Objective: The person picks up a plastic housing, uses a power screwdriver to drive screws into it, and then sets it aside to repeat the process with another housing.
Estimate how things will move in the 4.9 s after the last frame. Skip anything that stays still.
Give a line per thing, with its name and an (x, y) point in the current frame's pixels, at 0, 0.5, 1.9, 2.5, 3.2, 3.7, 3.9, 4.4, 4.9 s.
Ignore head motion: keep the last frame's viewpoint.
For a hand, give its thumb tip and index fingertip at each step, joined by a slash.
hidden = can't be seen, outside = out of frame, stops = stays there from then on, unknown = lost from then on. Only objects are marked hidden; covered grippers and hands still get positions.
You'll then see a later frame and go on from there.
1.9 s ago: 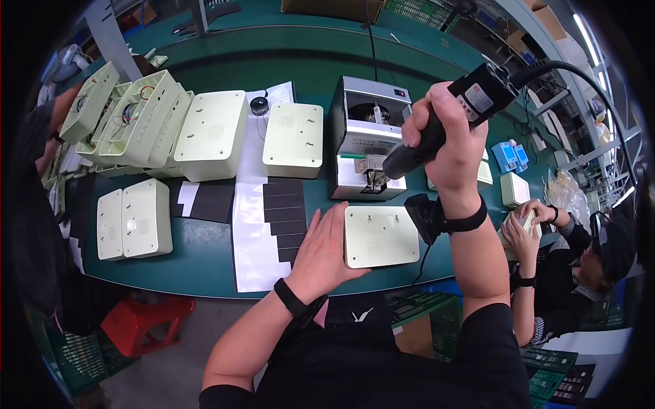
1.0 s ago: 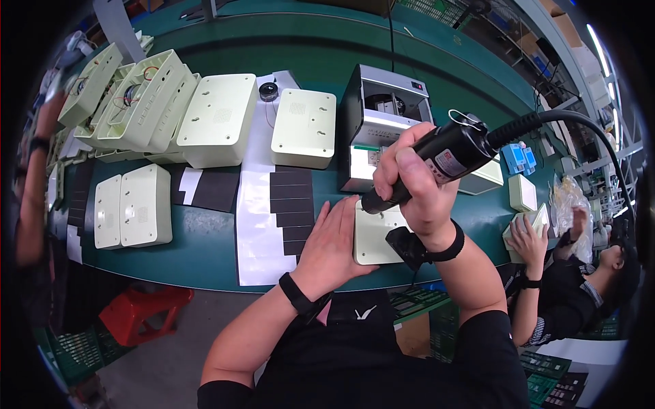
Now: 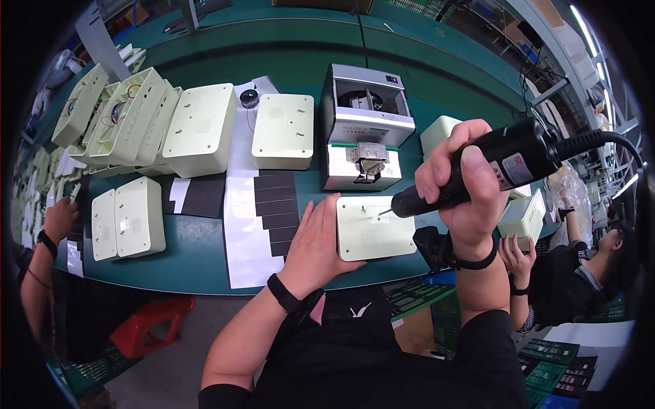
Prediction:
black power screwdriver: (476, 169) (446, 185) (433, 248) (415, 247) (454, 136) (515, 233) (489, 230) (484, 226) (541, 242)
cream plastic housing: (376, 228) hidden (374, 227) (374, 227) (377, 230) (377, 228) (378, 229) (376, 228) (390, 232)
right hand: (465, 152)/(452, 142) (421, 175)/(422, 169) (430, 261)/(421, 214) (376, 264)/(386, 224) (454, 107)/(440, 107) (520, 229)/(504, 208) (478, 225)/(475, 211) (471, 217)/(468, 206) (566, 228)/(547, 214)

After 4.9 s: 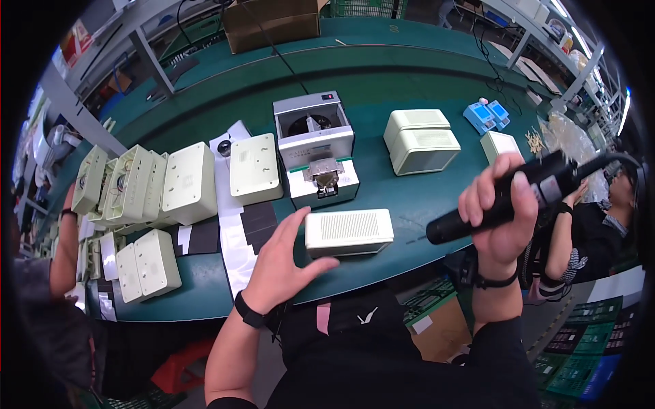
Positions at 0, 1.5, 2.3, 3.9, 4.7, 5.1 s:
black power screwdriver: (501, 199) (472, 249) (341, 121) (381, 162) (337, 106) (322, 137)
cream plastic housing: (348, 232) (431, 169) stops
cream plastic housing: (255, 169) (266, 234) (332, 241) (329, 243) (344, 229) (343, 229)
left hand: (325, 253)/(307, 212) (297, 269)/(256, 241) (338, 275)/(315, 226) (322, 278)/(290, 220) (337, 265)/(306, 208) (338, 263)/(309, 205)
right hand: (527, 173)/(501, 165) (481, 230)/(477, 221) (313, 108)/(317, 116) (360, 155)/(365, 153) (314, 91)/(319, 96) (296, 131)/(300, 128)

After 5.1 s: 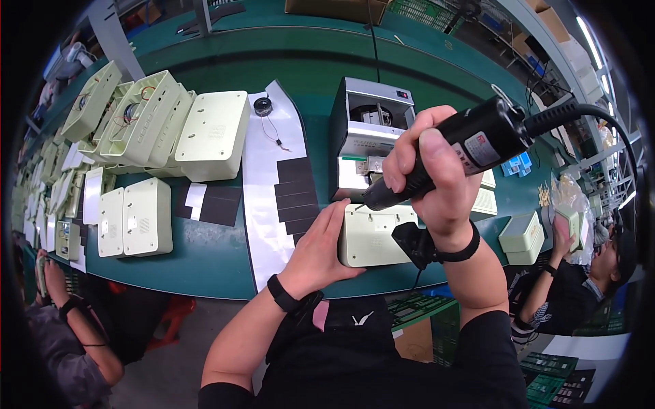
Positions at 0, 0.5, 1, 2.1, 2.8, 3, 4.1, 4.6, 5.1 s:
black power screwdriver: (446, 155) (411, 171) (439, 162) (451, 195) (464, 138) (457, 149) (450, 213) (485, 184) (513, 253)
right hand: (426, 137)/(417, 131) (377, 164)/(380, 162) (418, 141)/(411, 137) (436, 181)/(433, 177) (461, 114)/(451, 109) (451, 120)/(440, 119) (452, 204)/(436, 186) (487, 155)/(469, 150) (530, 249)/(512, 229)

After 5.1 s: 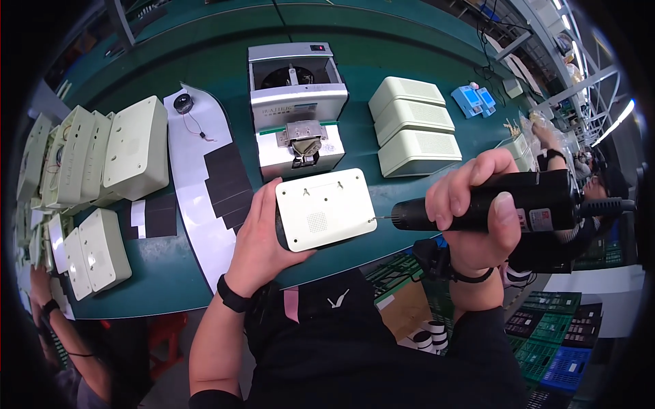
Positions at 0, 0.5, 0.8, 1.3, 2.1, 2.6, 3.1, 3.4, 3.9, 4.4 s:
black power screwdriver: (483, 206) (447, 197) (446, 193) (555, 228) (533, 285) (512, 245) (481, 247) (486, 216) (402, 64) (428, 85)
cream plastic housing: (325, 210) (324, 209) (324, 209) (345, 213) (430, 142) (451, 143) stops
cream plastic housing: (136, 146) (136, 146) (136, 146) (136, 146) (136, 146) (136, 146) (139, 151) (221, 227) (312, 221) (311, 221)
right hand: (506, 199)/(477, 173) (434, 196)/(428, 179) (421, 191)/(418, 176) (588, 223)/(562, 195) (543, 293)/(530, 261) (531, 246)/(511, 216) (492, 252)/(473, 214) (490, 208)/(477, 190) (367, 35)/(359, 40) (402, 47)/(388, 63)

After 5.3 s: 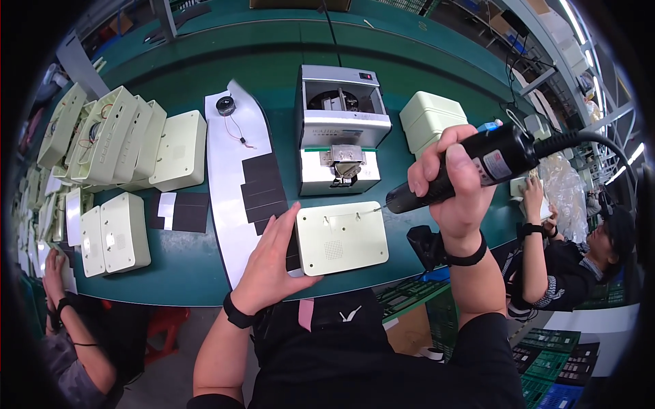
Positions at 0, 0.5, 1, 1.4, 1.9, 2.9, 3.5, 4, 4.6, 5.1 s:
black power screwdriver: (463, 169) (444, 174) (457, 126) (460, 174) (444, 173) (442, 172) (446, 177) (472, 142) (399, 159) (353, 168)
cream plastic housing: (341, 235) (342, 234) (342, 238) (342, 236) (348, 236) (346, 235) (343, 232) (343, 232) (330, 245) (321, 243)
right hand: (452, 151)/(441, 144) (426, 157)/(422, 155) (441, 102)/(427, 101) (447, 153)/(438, 150) (421, 161)/(420, 156) (421, 164)/(419, 155) (434, 168)/(427, 160) (494, 112)/(461, 98) (360, 145)/(353, 129) (307, 173)/(315, 160)

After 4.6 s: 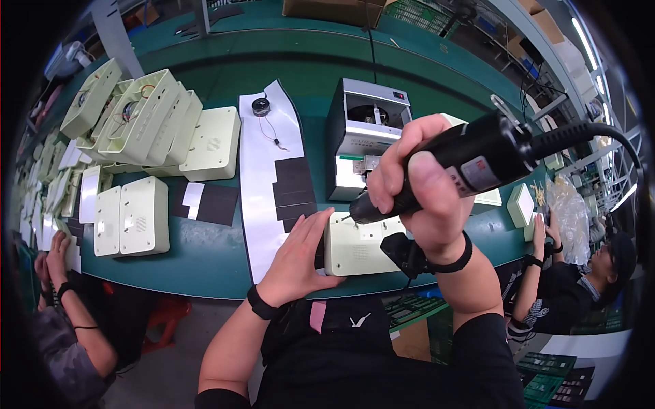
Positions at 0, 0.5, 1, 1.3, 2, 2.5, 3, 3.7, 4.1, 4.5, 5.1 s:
black power screwdriver: (442, 170) (395, 176) (465, 150) (455, 133) (473, 169) (442, 210) (444, 201) (450, 258) (397, 267) (405, 275) (453, 133)
right hand: (416, 155)/(406, 142) (356, 176)/(361, 166) (444, 126)/(428, 120) (439, 109)/(430, 109) (466, 142)/(450, 143) (420, 206)/(418, 191) (425, 192)/(422, 180) (468, 270)/(446, 224) (369, 295)/(381, 246) (348, 295)/(364, 256) (447, 108)/(439, 103)

